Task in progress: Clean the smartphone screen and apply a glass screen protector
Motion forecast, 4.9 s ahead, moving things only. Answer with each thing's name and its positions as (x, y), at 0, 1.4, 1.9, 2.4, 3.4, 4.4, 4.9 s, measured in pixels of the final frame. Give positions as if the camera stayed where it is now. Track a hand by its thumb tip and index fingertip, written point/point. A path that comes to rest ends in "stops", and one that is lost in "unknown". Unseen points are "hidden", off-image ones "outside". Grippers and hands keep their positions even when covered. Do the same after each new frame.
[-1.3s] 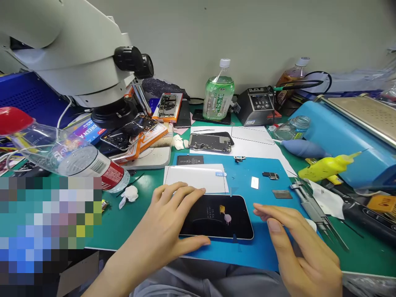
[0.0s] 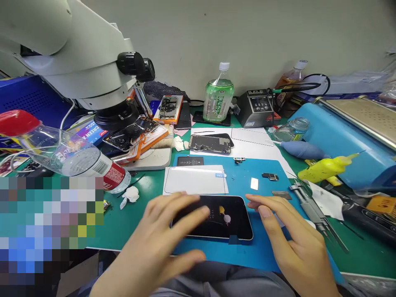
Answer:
smartphone: (212, 218) hidden hidden (268, 283) (252, 252) (222, 213) (222, 209)
glass screen protector on white backing: (196, 181) (196, 181) (201, 178) (197, 174) (185, 195) stops
left hand: (200, 248)/(207, 210) (209, 236)/(223, 202) (200, 188)/(204, 162) (198, 183)/(198, 159) (211, 216)/(218, 191) (215, 217)/(222, 181) (211, 207)/(220, 174)

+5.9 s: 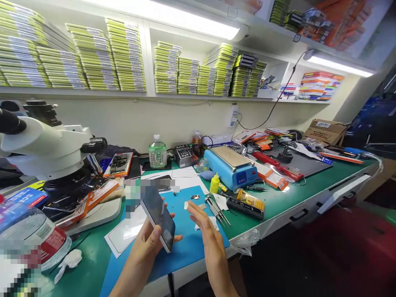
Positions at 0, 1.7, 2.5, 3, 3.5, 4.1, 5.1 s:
smartphone: (158, 216) (154, 223) (163, 217) (164, 218) (163, 218) (166, 219) (167, 219)
left hand: (159, 222)/(161, 200) (164, 226)/(158, 211) (145, 215)/(150, 199) (149, 215)/(152, 198) (150, 214)/(151, 199) (161, 225)/(155, 198) (163, 237)/(155, 199)
right hand: (208, 216)/(195, 201) (202, 222)/(181, 226) (158, 212)/(163, 199) (169, 219)/(168, 196) (175, 214)/(172, 199) (174, 209)/(172, 199) (168, 218)/(171, 200)

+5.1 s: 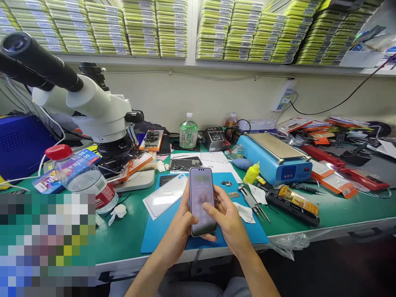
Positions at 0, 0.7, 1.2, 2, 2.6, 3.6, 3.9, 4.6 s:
left hand: (199, 217)/(190, 179) (200, 210)/(190, 178) (187, 199)/(186, 177) (190, 200)/(191, 179) (188, 200)/(189, 178) (186, 199)/(189, 177) (188, 200)/(189, 177) (191, 205)/(186, 178)
right hand: (205, 200)/(206, 183) (214, 195)/(207, 183) (201, 225)/(208, 180) (215, 201)/(212, 182) (217, 191)/(210, 179) (212, 205)/(211, 183) stops

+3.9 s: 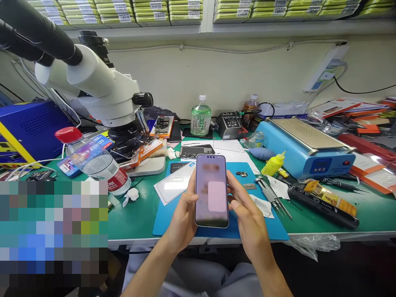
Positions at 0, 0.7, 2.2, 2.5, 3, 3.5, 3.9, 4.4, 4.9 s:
left hand: (201, 191)/(202, 166) (204, 196)/(198, 167) (207, 218)/(199, 166) (212, 211)/(200, 166) (213, 211)/(199, 168) (208, 203)/(202, 167) (205, 196)/(204, 167) stops
right hand: (232, 195)/(228, 172) (229, 196)/(228, 172) (224, 203)/(228, 170) (219, 198)/(229, 168) (224, 198)/(230, 170) (226, 199)/(232, 169) (227, 199)/(232, 171) (223, 199)/(233, 172) (221, 196)/(231, 167)

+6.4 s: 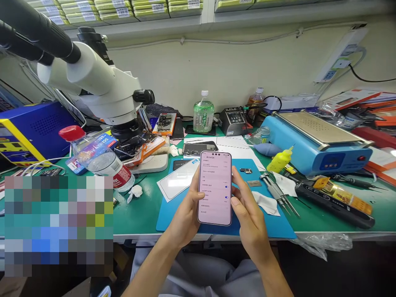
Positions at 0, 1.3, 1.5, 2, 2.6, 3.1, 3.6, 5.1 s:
left hand: (206, 188)/(205, 162) (202, 186)/(204, 163) (202, 185)/(204, 163) (201, 184)/(204, 162) (203, 186)/(204, 164) (203, 187)/(205, 163) (212, 209)/(203, 164) (207, 198)/(204, 164)
right hand: (233, 194)/(233, 169) (231, 195)/(231, 168) (231, 194)/(232, 168) (228, 201)/(231, 168) (229, 198)/(233, 167) stops

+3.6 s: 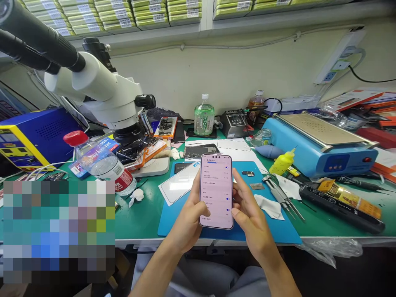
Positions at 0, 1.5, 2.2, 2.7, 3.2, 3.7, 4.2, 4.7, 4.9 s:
left hand: (214, 213)/(204, 167) (209, 202)/(206, 167) (209, 204)/(208, 168) (206, 193)/(208, 167) (205, 191)/(207, 167) (205, 191)/(207, 166) (205, 192)/(209, 166) (206, 195)/(207, 166) (206, 196)/(207, 167)

